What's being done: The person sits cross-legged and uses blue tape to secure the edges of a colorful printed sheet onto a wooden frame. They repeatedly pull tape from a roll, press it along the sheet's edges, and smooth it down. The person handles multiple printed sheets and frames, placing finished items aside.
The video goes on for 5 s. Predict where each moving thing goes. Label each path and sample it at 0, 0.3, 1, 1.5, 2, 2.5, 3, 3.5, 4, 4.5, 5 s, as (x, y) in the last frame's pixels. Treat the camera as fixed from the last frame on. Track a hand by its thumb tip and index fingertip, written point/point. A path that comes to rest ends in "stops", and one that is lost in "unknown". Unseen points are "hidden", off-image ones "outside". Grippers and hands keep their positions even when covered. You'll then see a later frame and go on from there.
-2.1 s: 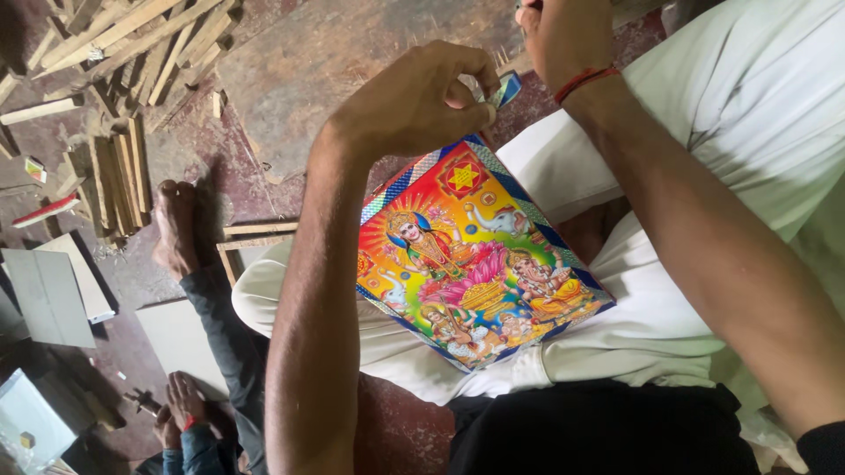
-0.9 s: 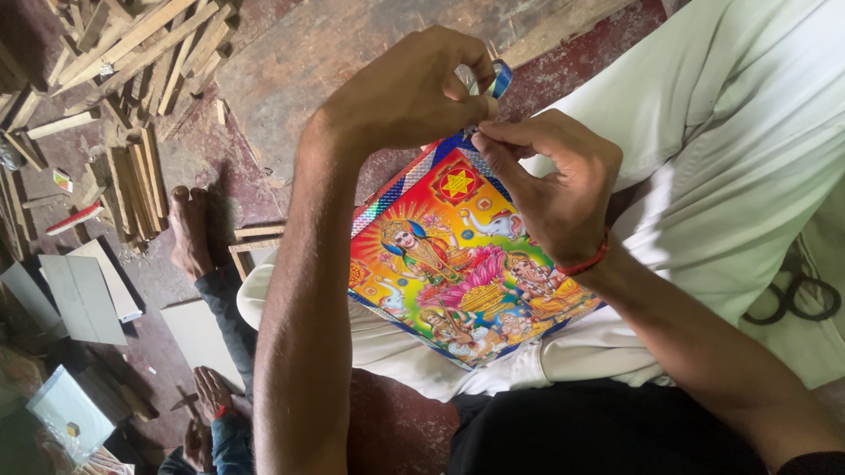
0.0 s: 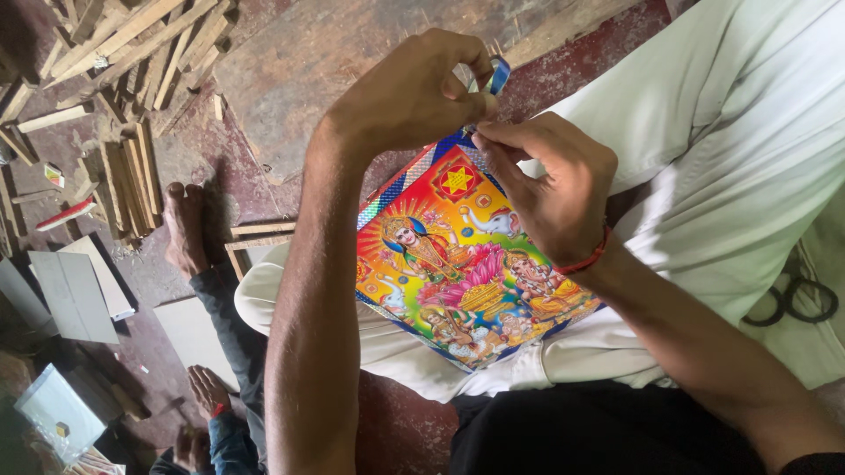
blue striped tape roll: (495, 75) (497, 75) (490, 60) (435, 59) (349, 114) (331, 124) (332, 134) (329, 141) (361, 145) (358, 142) (356, 139)
framed deity picture with blue striped border: (465, 256) (464, 254) (464, 253) (465, 246) (421, 237) (397, 242) (370, 261) (368, 273) (390, 264) (423, 243) (392, 246)
small razor blade: (471, 129) (468, 129) (469, 123) hidden hidden hidden outside outside hidden hidden hidden
left hand: (493, 107)/(479, 83) (487, 107)/(481, 84) (488, 84)/(473, 67) (436, 75)/(435, 75) (341, 123)/(358, 123) (322, 131)/(340, 131) (327, 141)/(342, 137) (325, 147)/(341, 143) (355, 149)/(380, 168) (361, 165)/(382, 168) (349, 145)/(372, 167)
right hand: (484, 134)/(488, 121) (480, 136)/(483, 123) (489, 133)/(492, 118) outside (433, 150)/(438, 94) (418, 149)/(427, 90) (321, 269)/(312, 204) (374, 202)/(364, 144) (323, 311)/(303, 256) (442, 404)/(397, 364) (349, 260)/(328, 207)

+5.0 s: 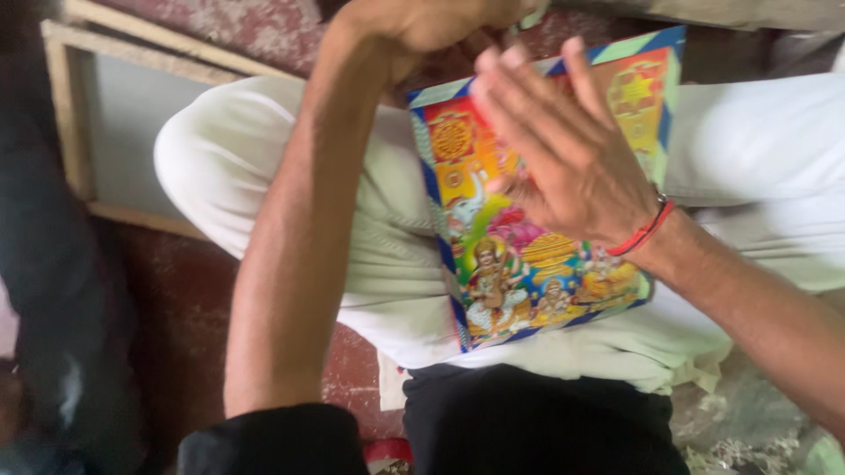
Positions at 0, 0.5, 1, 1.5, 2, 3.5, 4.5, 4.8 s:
blue striped tape roll: (531, 12) (542, 18) (537, 49) (532, 34) (543, 15) (533, 26) hidden hidden
framed deity picture with blue striped border: (544, 189) (543, 193) (539, 214) (533, 210) (539, 211) (533, 210) (529, 215) (529, 208)
left hand: (522, 13)/(510, 63) (537, 19)/(512, 70) (535, 49)/(518, 62) (534, 52)/(520, 54) (540, 34)/(529, 39) (526, 48)/(507, 53) (490, 77)/(482, 99) (493, 77)/(486, 99)
right hand: (494, 186)/(491, 92) (628, 308)/(659, 243) (641, 375)/(645, 322) (639, 365)/(650, 310) (638, 249)/(660, 190) (647, 324)/(647, 298) (529, 365)/(529, 282) (474, 370)/(455, 299)

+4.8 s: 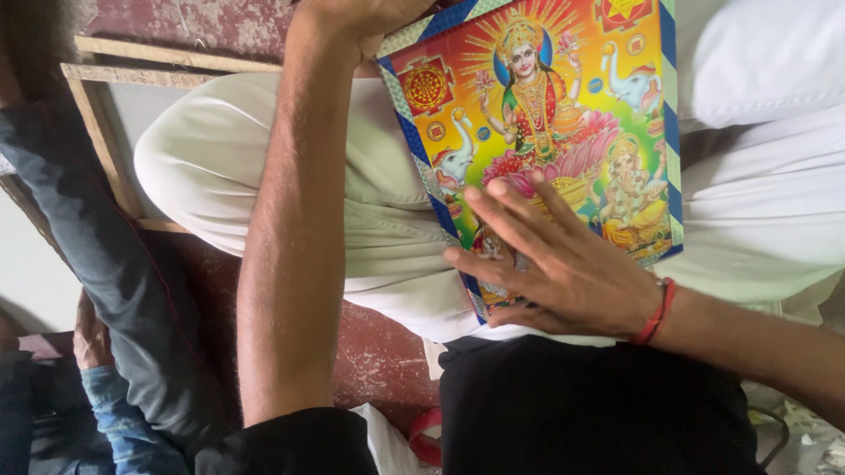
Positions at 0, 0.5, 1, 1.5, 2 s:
framed deity picture with blue striped border: (537, 142) (537, 140) (534, 122) (552, 125) (575, 95)
left hand: outside/(467, 22) outside/(469, 5) outside outside outside
right hand: (490, 330)/(453, 256) (458, 320)/(423, 250) (597, 89)/outside (638, 198)/(633, 132) (685, 174)/(692, 103)

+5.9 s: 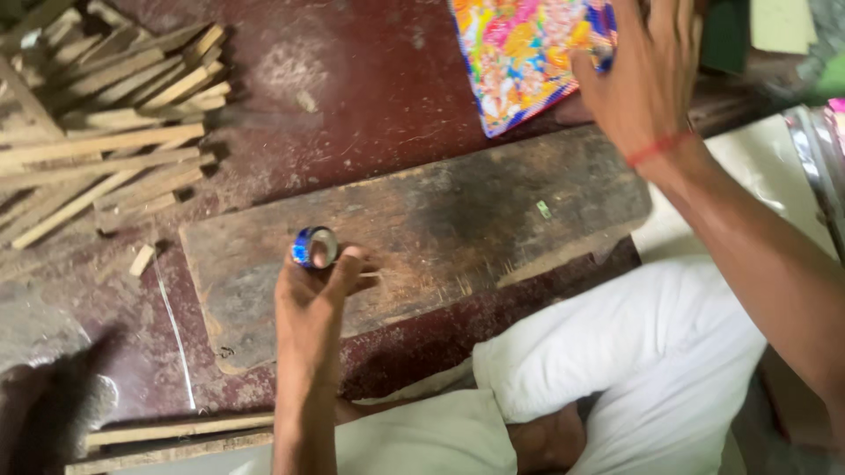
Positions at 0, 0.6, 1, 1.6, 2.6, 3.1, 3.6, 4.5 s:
blue striped tape roll: (314, 248) (380, 380) (433, 424) (419, 426) outside outside (496, 461) (490, 440)
framed deity picture with blue striped border: (535, 46) (557, 68) (557, 68) (557, 68) (557, 68) hidden hidden hidden
left hand: (351, 255)/(340, 243) (411, 386)/(397, 367) (464, 423)/(454, 419) (439, 431)/(430, 427) outside outside outside/(497, 461) outside/(484, 453)
right hand: (608, 87)/(633, 38) outside outside outside unknown

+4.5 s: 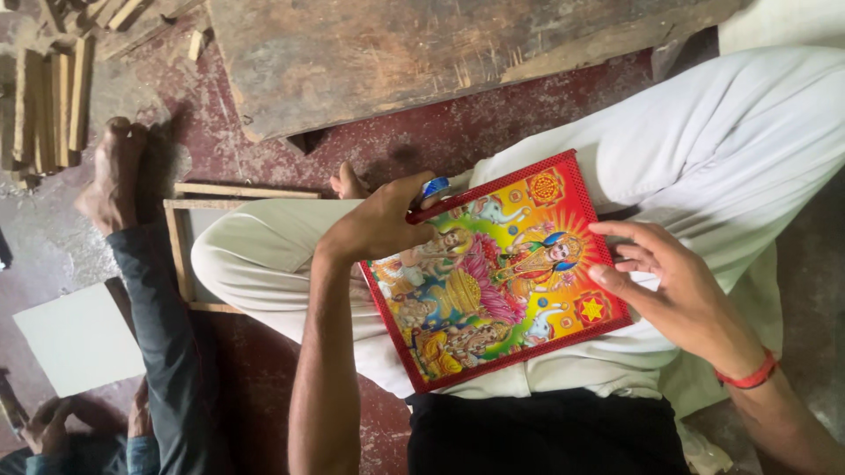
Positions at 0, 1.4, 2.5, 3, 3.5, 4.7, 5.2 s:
blue striped tape roll: (434, 190) (533, 233) (550, 212) (560, 222) (550, 220) stops
left hand: (431, 235)/(427, 202) (518, 265)/(522, 218) (551, 242)/(520, 206) (551, 250)/(531, 227) (545, 255)/(512, 214) (536, 246)/(498, 220) (531, 253)/(513, 215)
right hand: (594, 271)/(592, 228) (551, 275)/(563, 209) (572, 245)/(570, 228) (572, 257)/(583, 245) (568, 253)/(573, 237) stops

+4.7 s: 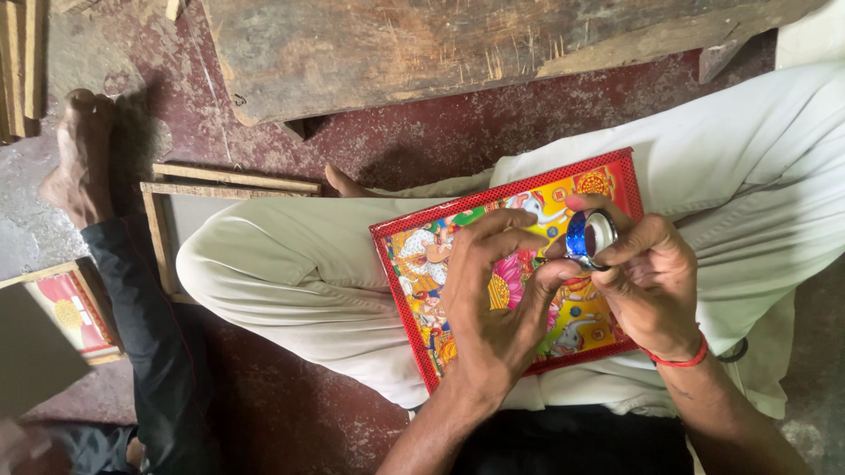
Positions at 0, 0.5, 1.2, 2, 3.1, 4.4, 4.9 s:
blue striped tape roll: (590, 239) (592, 238) (566, 237) (641, 180) (657, 155) (717, 177) (740, 181)
framed deity picture with red border: (519, 269) (519, 269) (519, 269) (519, 269) (519, 269) (524, 272) (553, 278)
left hand: (577, 266)/(540, 237) (571, 273)/(557, 233) (542, 246)/(528, 233) (443, 246)/(446, 244) (425, 254)/(429, 264) (382, 266)/(382, 252) (375, 280)/(380, 276)
right hand: (603, 272)/(610, 258) (605, 266)/(611, 252) (573, 267)/(567, 236) (626, 189)/(641, 182) (651, 155)/(659, 140) (709, 175)/(703, 153) (733, 192)/(726, 172)

